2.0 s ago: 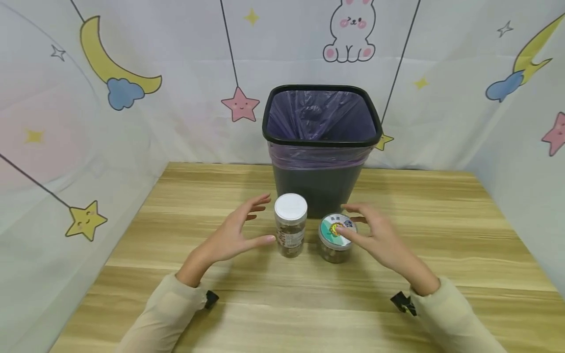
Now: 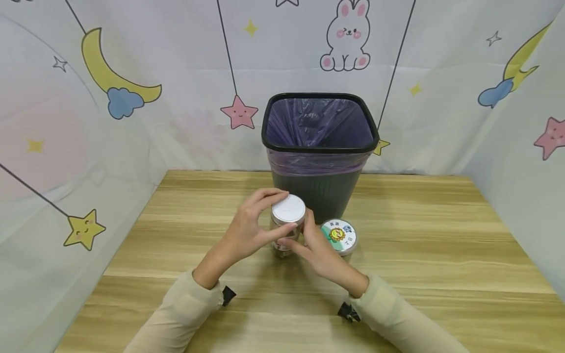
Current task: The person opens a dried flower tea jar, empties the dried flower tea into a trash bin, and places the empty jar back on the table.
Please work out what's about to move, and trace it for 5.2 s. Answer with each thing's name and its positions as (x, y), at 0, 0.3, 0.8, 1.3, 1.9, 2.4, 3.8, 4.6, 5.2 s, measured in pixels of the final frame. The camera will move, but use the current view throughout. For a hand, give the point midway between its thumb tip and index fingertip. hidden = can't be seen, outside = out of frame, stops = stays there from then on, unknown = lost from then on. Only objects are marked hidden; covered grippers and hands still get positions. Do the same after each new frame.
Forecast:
tall clear plastic tea jar: (286, 234) (286, 232) (287, 233) (287, 233) (291, 234) (294, 234) stops
left hand: (287, 210) (286, 209) (287, 209) (288, 209) (294, 203) (291, 204) (291, 210) (295, 210) (303, 212)
right hand: (283, 220) (282, 218) (284, 219) (283, 220) (285, 219) (287, 220) (292, 220) stops

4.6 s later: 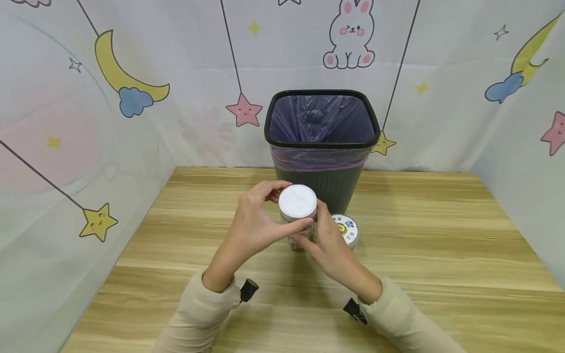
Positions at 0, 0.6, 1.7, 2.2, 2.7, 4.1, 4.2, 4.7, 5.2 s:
tall clear plastic tea jar: (298, 227) (300, 229) (302, 232) (302, 232) (302, 235) (306, 238) (306, 239) (307, 235) (309, 234)
white round jar lid: (298, 202) (298, 205) (301, 206) (302, 206) (298, 210) (303, 210) (303, 210) (295, 202) (282, 198)
left hand: (295, 204) (303, 206) (299, 211) (299, 210) (302, 210) (300, 212) (300, 213) (294, 205) (282, 199)
right hand: (294, 214) (295, 217) (297, 218) (298, 219) (295, 221) (299, 222) (299, 222) (297, 228) (301, 228)

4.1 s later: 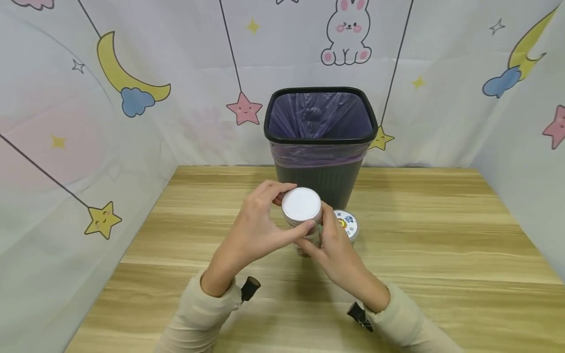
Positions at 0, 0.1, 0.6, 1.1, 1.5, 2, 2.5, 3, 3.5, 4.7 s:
tall clear plastic tea jar: (305, 233) (306, 234) (307, 230) (309, 229) (312, 229) (320, 228) (325, 228) (329, 230) (334, 229) (369, 217)
white round jar lid: (302, 205) (302, 205) (294, 197) (281, 193) (270, 193) (260, 204) (254, 215) (252, 228) (252, 232) (250, 234)
left hand: (299, 207) (299, 208) (294, 200) (281, 195) (271, 195) (260, 205) (254, 217) (251, 230) (250, 234) (250, 212)
right hand: (299, 217) (299, 218) (297, 223) (300, 223) (305, 224) (313, 223) (318, 224) (322, 225) (327, 225) (362, 210)

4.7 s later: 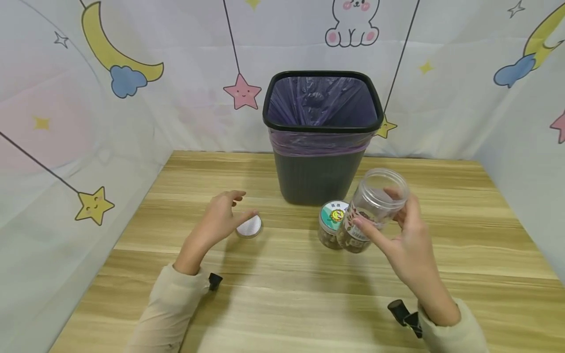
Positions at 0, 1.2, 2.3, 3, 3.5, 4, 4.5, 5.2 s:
tall clear plastic tea jar: (371, 212) (402, 188) (426, 112) (402, 85) (412, 78) (412, 74) (412, 73) (408, 70)
left hand: (247, 202) (273, 121) (273, 124) (272, 123) (273, 124) (273, 125) (275, 125) (278, 110)
right hand: (364, 204) (396, 179) (411, 106) (389, 87) (385, 80) (382, 77) (382, 77) (377, 74)

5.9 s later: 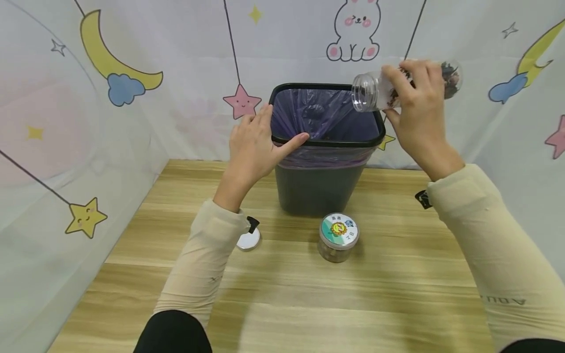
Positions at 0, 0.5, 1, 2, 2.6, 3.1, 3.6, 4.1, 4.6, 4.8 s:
tall clear plastic tea jar: (407, 86) (405, 85) (400, 87) (394, 93) (400, 87) (400, 85) (401, 83) (402, 82) (408, 77) (407, 81)
right hand: (376, 90) (373, 89) (369, 90) (365, 95) (372, 91) (371, 90) (370, 86) (373, 82) (378, 79) (378, 81)

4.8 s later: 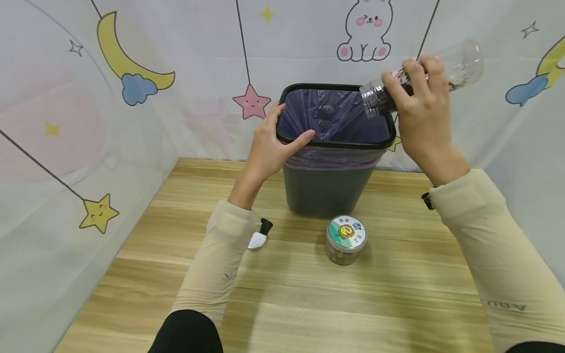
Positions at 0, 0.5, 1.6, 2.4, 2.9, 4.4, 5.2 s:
tall clear plastic tea jar: (420, 81) (422, 75) (425, 73) (430, 72) (431, 73) (408, 73) (415, 82)
right hand: (390, 81) (389, 79) (390, 80) (394, 78) (394, 80) (371, 90) (381, 89)

